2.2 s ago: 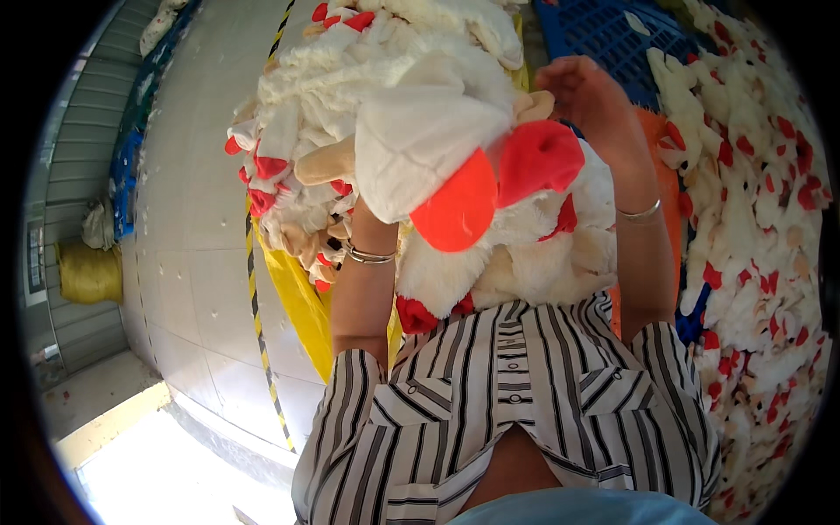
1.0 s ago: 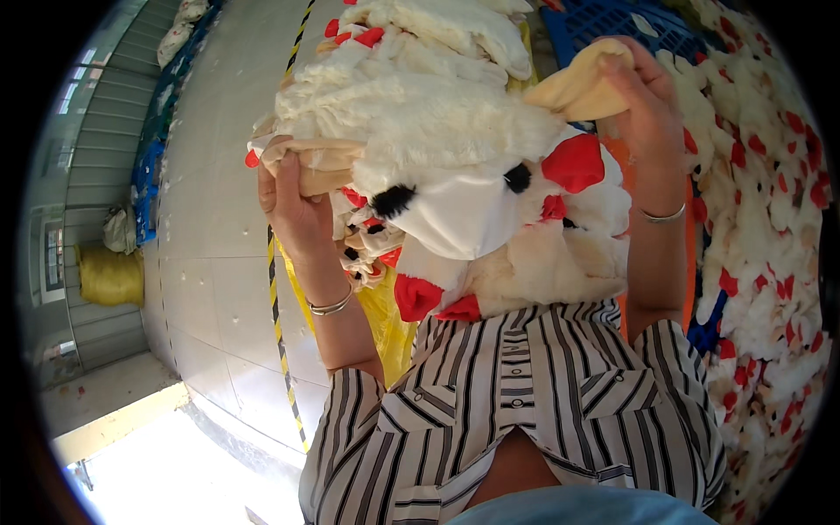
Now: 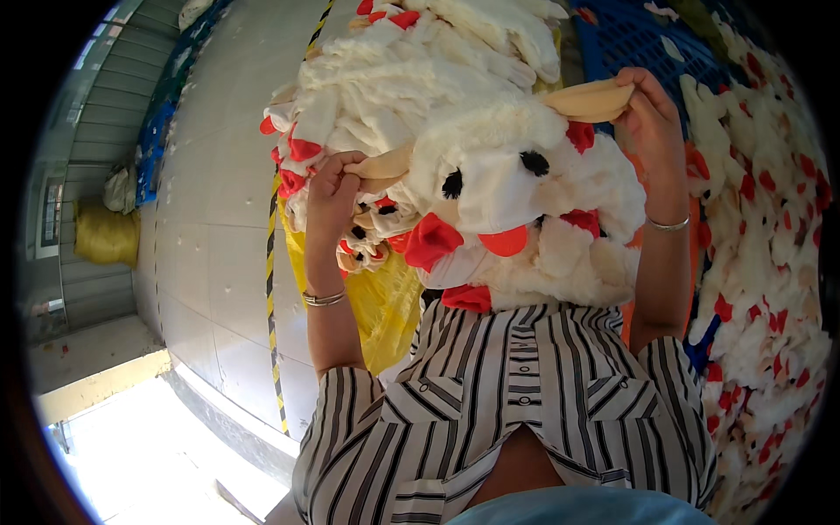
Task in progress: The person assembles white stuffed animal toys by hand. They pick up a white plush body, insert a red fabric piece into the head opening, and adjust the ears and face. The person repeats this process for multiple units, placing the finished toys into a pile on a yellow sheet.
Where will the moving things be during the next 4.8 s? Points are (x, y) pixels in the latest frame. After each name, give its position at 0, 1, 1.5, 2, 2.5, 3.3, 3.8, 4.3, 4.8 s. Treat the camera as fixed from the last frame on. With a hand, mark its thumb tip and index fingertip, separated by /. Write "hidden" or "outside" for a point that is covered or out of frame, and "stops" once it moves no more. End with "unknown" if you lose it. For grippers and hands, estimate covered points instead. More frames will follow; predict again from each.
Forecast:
white plush lamb skin with red paws: (518, 177) (541, 159) (522, 187) (553, 184) (578, 180) (562, 177) (569, 181) (578, 185) (580, 187)
left hand: (357, 170)/(362, 150) (486, 117)/(494, 109) (445, 96)/(440, 85) (492, 209)/(487, 167) (470, 122)/(468, 105) (549, 110)/(550, 104) (564, 135)/(564, 129) (547, 131)/(554, 116) (509, 113)/(520, 111)
right hand: (629, 86)/(615, 80) (653, 126)/(626, 120) (567, 202)/(566, 187) (623, 148)/(633, 142) (622, 115)/(621, 90) (574, 114)/(580, 104) (578, 116)/(585, 113) (577, 139)/(572, 135) (606, 109)/(603, 90)

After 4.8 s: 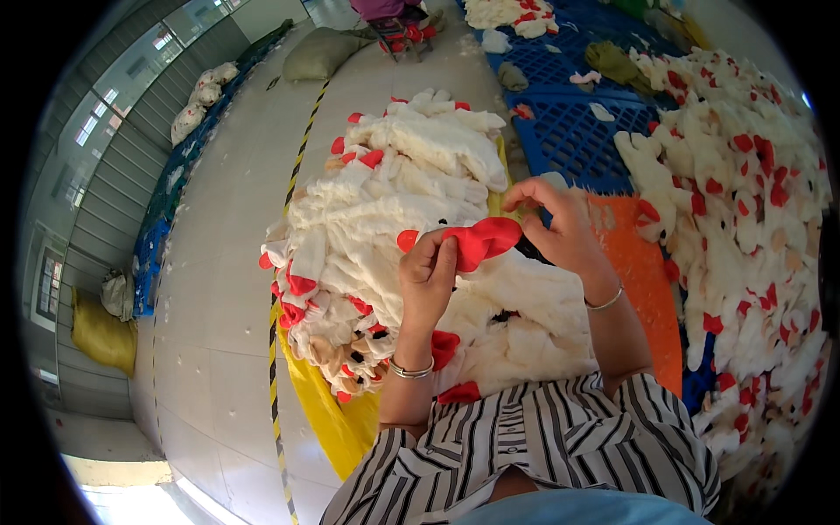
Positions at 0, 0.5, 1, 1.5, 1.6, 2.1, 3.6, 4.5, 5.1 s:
white plush lamb skin with red paws: (518, 282) (509, 265) (495, 277) (480, 307) (477, 307) (472, 312) (458, 281) (462, 262) (471, 296)
left hand: (454, 243)/(462, 238) (460, 311)/(454, 285) (314, 295)/(325, 281) (452, 243)/(448, 250) (445, 243)/(443, 250) (457, 253)/(454, 241) (316, 256)/(317, 244) (458, 298)/(462, 308) (367, 308)/(382, 313)
right hand: (517, 220)/(511, 207) (581, 167)/(569, 168) (726, 130)/(725, 133) (471, 266)/(473, 247) (465, 266)/(471, 254) (473, 251)/(468, 248) (549, 202)/(549, 204) (491, 282)/(492, 275) (561, 269)/(576, 282)

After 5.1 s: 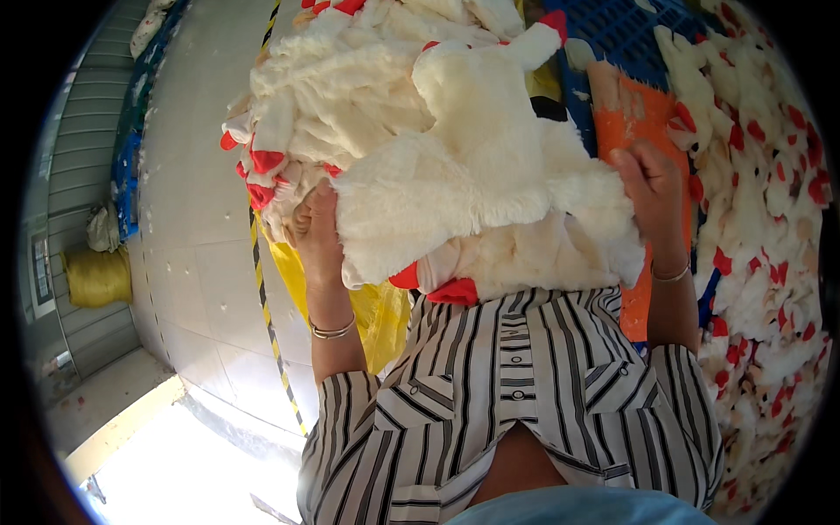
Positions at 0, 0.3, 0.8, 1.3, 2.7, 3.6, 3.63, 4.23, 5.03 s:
white plush lamb skin with red paws: (479, 171) (482, 177) (492, 160) (493, 151) (491, 125) hidden hidden hidden hidden
white plush lamb skin with red paws: (512, 260) (512, 260) (512, 260) (512, 260) (512, 260) (521, 246) (519, 243) (529, 179) (534, 154)
left hand: (334, 185)/(354, 190) (392, 175)/(401, 188) (442, 164)/(426, 145) (449, 188)/(462, 175) (395, 107)/(405, 124) (413, 115)/(427, 130) (423, 111)/(436, 126) (430, 186)/(456, 133) (443, 118)/(452, 130)
right hand: (605, 157)/(620, 178) (556, 173)/(563, 181) (559, 154)/(574, 145) (555, 175)/(544, 172) (590, 106)/(582, 121) (638, 134)/(624, 109) (551, 155)/(540, 132) (537, 100)/(515, 94) (580, 73)/(566, 68)

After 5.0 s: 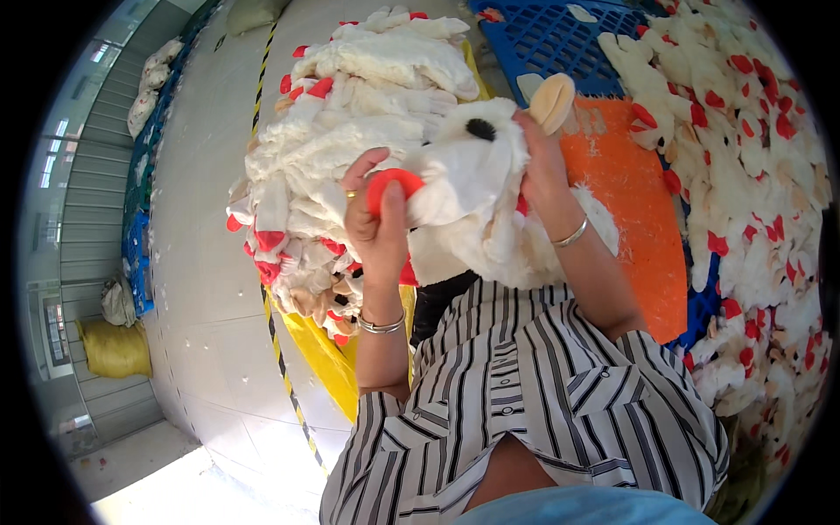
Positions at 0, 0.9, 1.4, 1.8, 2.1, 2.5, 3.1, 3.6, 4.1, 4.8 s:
white plush lamb skin with red paws: (492, 197) (496, 215) (472, 224) (464, 221) (476, 238) (482, 216) (470, 212) (478, 220) (480, 196) (496, 239)
left hand: (400, 186)/(410, 195) (414, 206)/(412, 186) (369, 196)/(371, 182) (301, 237)/(303, 250) (430, 238)/(412, 184) (434, 153)/(430, 143) (393, 143)/(397, 135) (428, 294)/(413, 277) (330, 267)/(323, 265) (453, 194)/(448, 182)
right hand: (514, 113)/(504, 111) (549, 96)/(524, 105) (511, 111)/(498, 109) (556, 89)/(539, 91) (483, 124)/(466, 134) (485, 199)/(494, 219) (556, 112)/(526, 123) (523, 184)/(521, 171) (611, 106)/(604, 89) (510, 143)/(486, 132)

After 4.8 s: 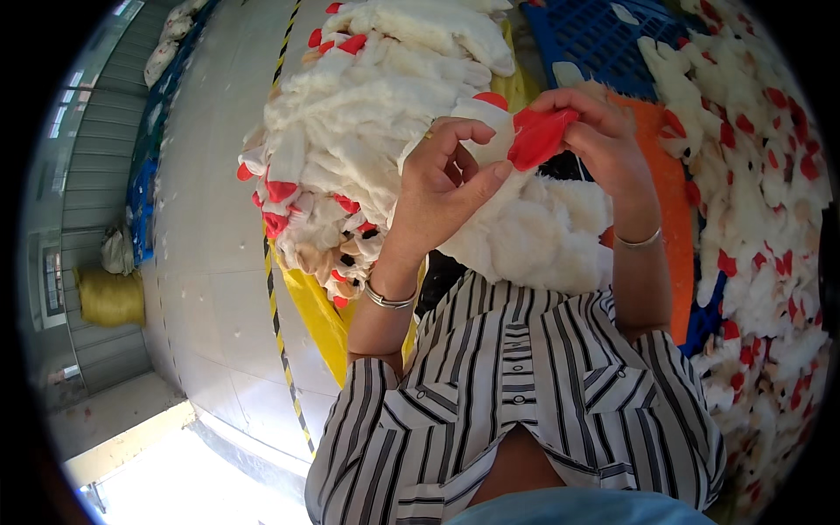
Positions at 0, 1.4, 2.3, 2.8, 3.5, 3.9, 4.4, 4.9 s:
white plush lamb skin with red paws: (525, 217) (520, 216) (502, 192) (501, 211) (519, 210) (494, 216) (482, 226) (438, 233)
left hand: (494, 161)/(490, 148) (479, 140)/(488, 129) (361, 214)/(357, 201) (401, 163)/(394, 141) (451, 174)/(454, 166) (473, 194)/(482, 181) (440, 192)/(439, 184) (313, 183)/(323, 163)
right hand: (560, 120)/(536, 104) (530, 135)/(525, 88) (638, 100)/(627, 95) (489, 202)/(496, 184) (493, 166)/(474, 153) (496, 184)/(489, 169) (511, 176)/(510, 165) (497, 253)/(476, 208)

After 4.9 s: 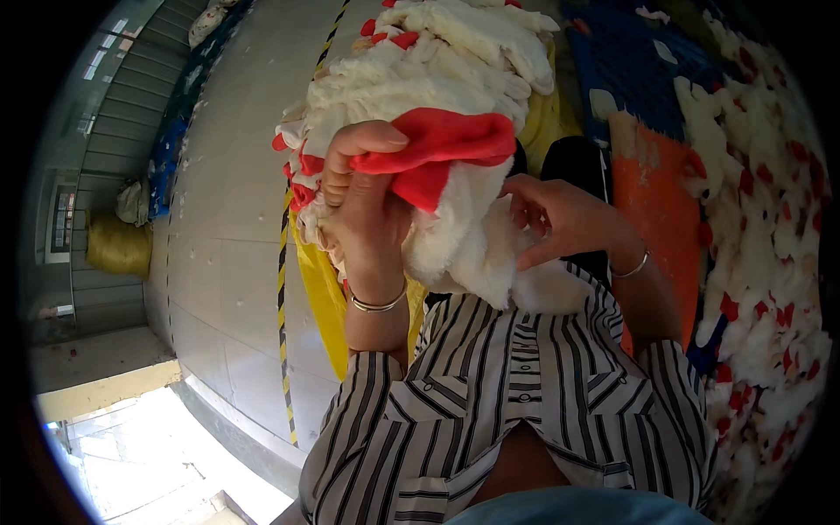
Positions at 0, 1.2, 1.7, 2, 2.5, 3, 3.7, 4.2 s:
bunch of white plush skins: (400, 92) (400, 92) (411, 114) (411, 121) (370, 95) (508, 239) (526, 242) (522, 275)
white plush lamb skin with red paws: hidden hidden hidden hidden hidden (534, 217) (540, 229) (546, 266)
left hand: (374, 149)/(387, 134) (423, 218)/(429, 220) (447, 166)/(455, 173) (439, 176)/(443, 176) (364, 113)/(378, 104) (603, 372)/(607, 363) (523, 137)/(501, 134) (511, 238)/(508, 225)
right hand: (520, 254)/(505, 210) (499, 95)/(511, 98) (464, 131)/(475, 138) (465, 148)/(470, 138) (365, 64)/(377, 56) (626, 231)/(618, 214) (571, 147)/(571, 132) (560, 203)/(568, 202)

